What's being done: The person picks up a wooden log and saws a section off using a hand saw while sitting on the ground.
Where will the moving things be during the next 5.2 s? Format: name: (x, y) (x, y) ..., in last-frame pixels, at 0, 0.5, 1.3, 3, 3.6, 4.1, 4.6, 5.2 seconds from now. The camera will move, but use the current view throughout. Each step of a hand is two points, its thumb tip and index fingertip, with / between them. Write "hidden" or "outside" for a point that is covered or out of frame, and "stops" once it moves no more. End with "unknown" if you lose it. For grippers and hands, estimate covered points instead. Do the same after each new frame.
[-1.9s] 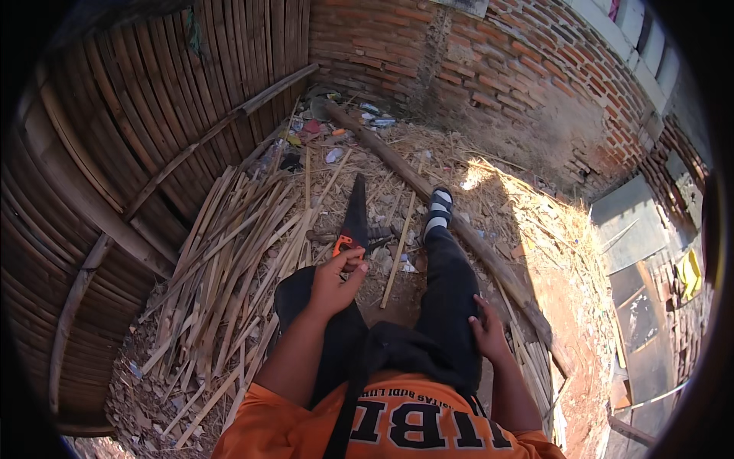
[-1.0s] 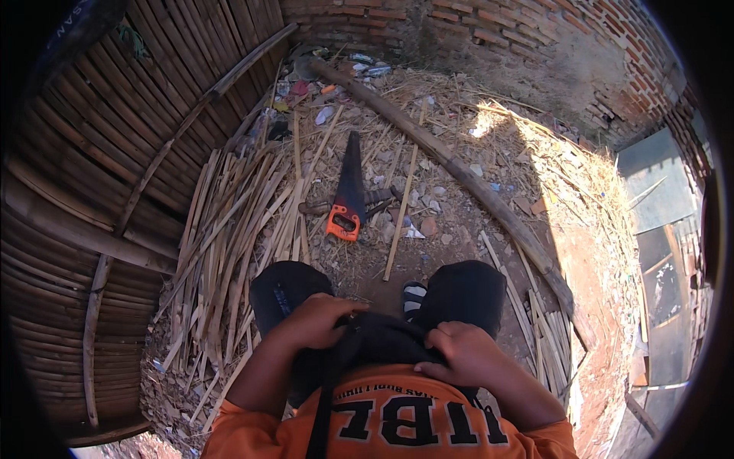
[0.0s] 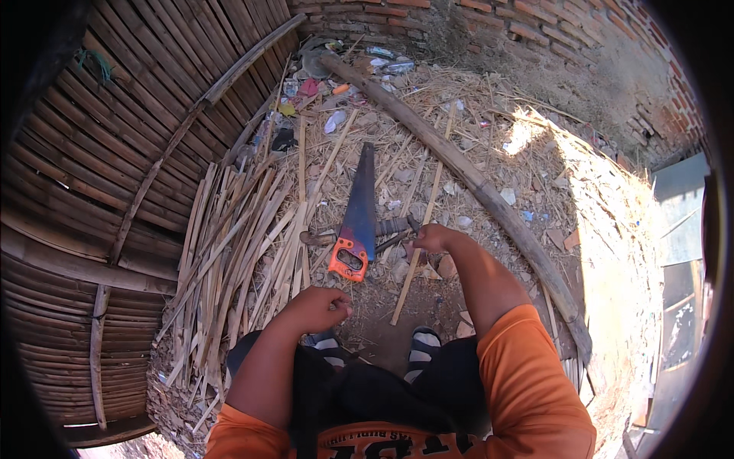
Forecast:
hand saw with orange handle: (359, 217) (363, 212) (502, 274) (491, 316) stops
long thick bamboo log: (475, 180) (475, 180) (475, 180) (459, 166) (395, 191) (373, 237) (390, 275) (344, 255)
left hand: (349, 312)/(346, 303) (349, 318)/(349, 310) (332, 312)/(334, 305) (343, 297)/(340, 292) (338, 292)/(329, 259) (288, 311)/(273, 256) (292, 309)/(291, 264) (239, 343)/(221, 308)
right hand: (410, 246)/(422, 246) (353, 288)/(344, 278) (521, 346)/(504, 343) (534, 274)/(550, 250) (575, 283)/(582, 252) (544, 244)/(542, 212) (548, 245)/(543, 218) (417, 210)/(396, 189)

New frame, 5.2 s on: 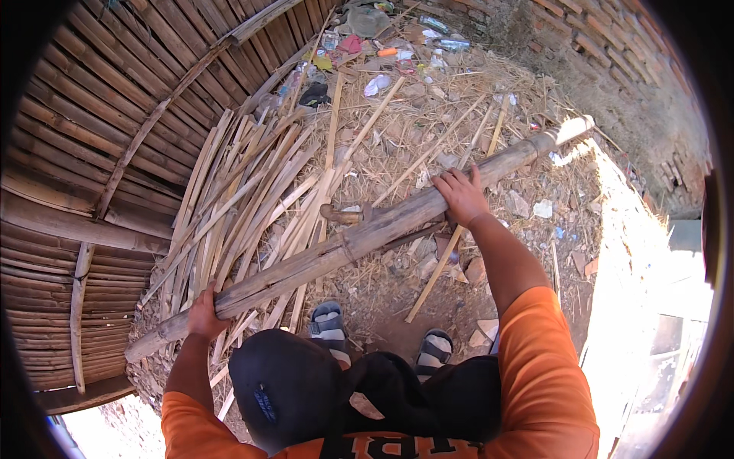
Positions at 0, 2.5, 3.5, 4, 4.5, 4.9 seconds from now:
hand saw with orange handle: (495, 344) (495, 344) (495, 344) (495, 344) (520, 344) (544, 365)
long thick bamboo log: (361, 239) (438, 262) (375, 202) (355, 222) (361, 227) (347, 230)
right hand: (451, 205)/(435, 177) (658, 356)/(658, 333) (467, 377)/(468, 379) (470, 378)/(471, 381) (480, 379)/(479, 382) (544, 404)/(539, 396)

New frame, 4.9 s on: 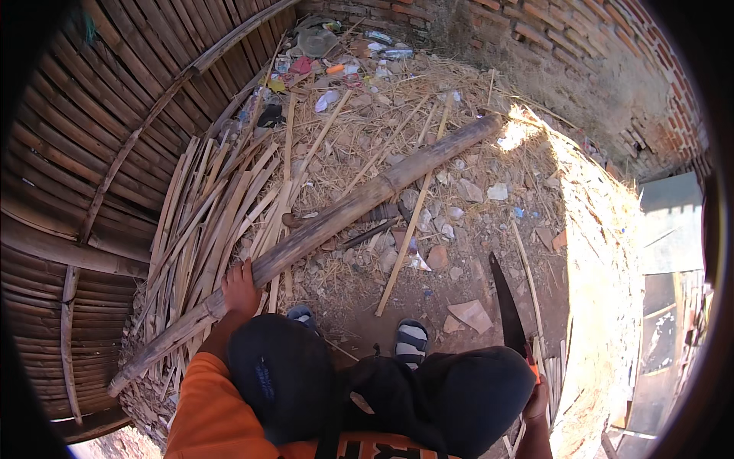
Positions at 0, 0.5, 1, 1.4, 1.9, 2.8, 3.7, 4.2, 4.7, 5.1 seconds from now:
hand saw with orange handle: (513, 326) (517, 249) (399, 246) (405, 245) (401, 237) (402, 232) (397, 230) (397, 230) (382, 237) (332, 215)
long thick bamboo log: (312, 235) (307, 237) (303, 246) (305, 244) (307, 242) (311, 240) (304, 246) (307, 244) (292, 248) (292, 248)
left hand: (262, 292)/(246, 257) (265, 287)/(249, 251) (264, 289)/(256, 256) (263, 289)/(256, 257) (268, 288)/(255, 259) (267, 288)/(255, 259) (268, 288)/(255, 259) (268, 287)/(255, 258) (270, 269)/(248, 242) (362, 273)/(361, 278)
right hand: (536, 378)/(529, 372) (552, 312)/(557, 300) (456, 292)/(460, 285) (462, 296)/(464, 287) (463, 296)/(465, 291) (463, 300)/(464, 293) (463, 299)/(466, 293) (462, 298)/(463, 294) (441, 298)/(446, 290) (356, 306)/(360, 274)

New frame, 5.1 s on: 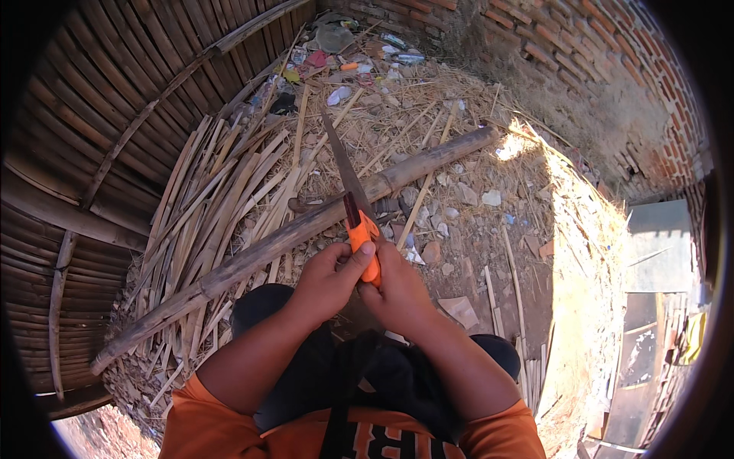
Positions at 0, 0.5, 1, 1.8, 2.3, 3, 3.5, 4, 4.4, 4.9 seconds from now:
hand saw with orange handle: (354, 195) (323, 191) (312, 191) (344, 200) (381, 222) (441, 224) (443, 226) (437, 239) (428, 234) (421, 233)
left hand: (369, 252)/(365, 259) (334, 234)/(338, 234) (321, 230)/(326, 231) (328, 271)/(333, 260) (403, 312)/(398, 296) outside outside unknown
right hand: (360, 284)/(365, 254) (392, 383)/(397, 355) (480, 400)/(490, 399) outside (403, 373)/(424, 338) (462, 284)/(469, 269) (466, 287)/(473, 273) (459, 293)/(467, 284) (464, 280)/(471, 271) (457, 281)/(465, 271)

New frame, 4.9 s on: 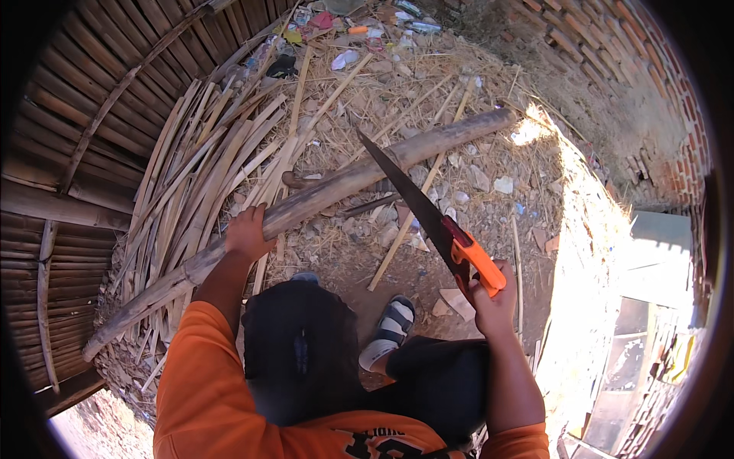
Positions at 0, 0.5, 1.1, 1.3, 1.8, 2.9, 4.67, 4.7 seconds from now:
long thick bamboo log: (294, 209) (309, 203) (304, 205) (303, 205) (299, 208) (295, 214) (305, 206) (305, 206)
left hand: (275, 243)/(263, 205) (272, 242)/(263, 208) (273, 242)/(263, 209) (272, 243)/(262, 209) (272, 243)/(263, 209) (274, 242)/(266, 208) (296, 230)/(284, 197) (296, 230)/(284, 197)
right hand: (471, 282)/(481, 273) (462, 296)/(468, 283) (461, 297)/(465, 287) (461, 297)/(465, 287) (463, 292)/(466, 284) (462, 298)/(460, 289) (470, 292)/(465, 281) (470, 291)/(466, 281)

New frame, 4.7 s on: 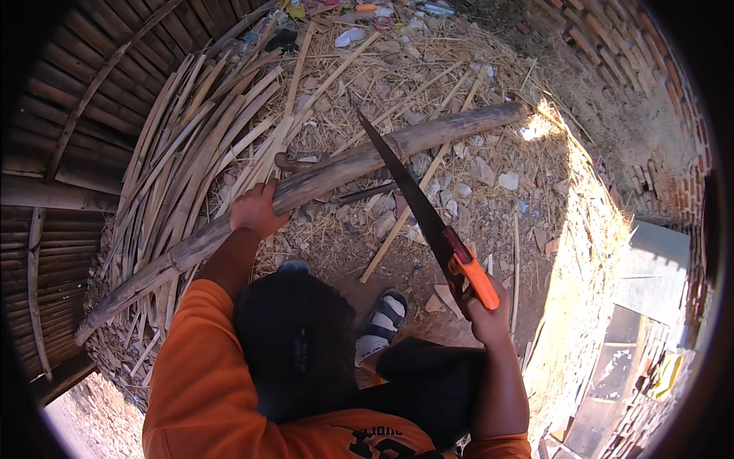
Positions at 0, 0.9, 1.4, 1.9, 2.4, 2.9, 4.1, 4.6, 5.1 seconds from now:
hand saw with orange handle: (432, 224) (433, 223) (418, 209) (411, 199) (423, 209) (438, 252) (443, 266) (432, 244) (409, 204)
right hand: (467, 296)/(463, 284) (468, 297)/(463, 284) (452, 279)/(450, 271) (437, 264)/(436, 255) (454, 276)/(450, 268) (471, 327)/(467, 313) (475, 344)/(472, 331) (464, 322)/(460, 308) (438, 275)/(435, 265)

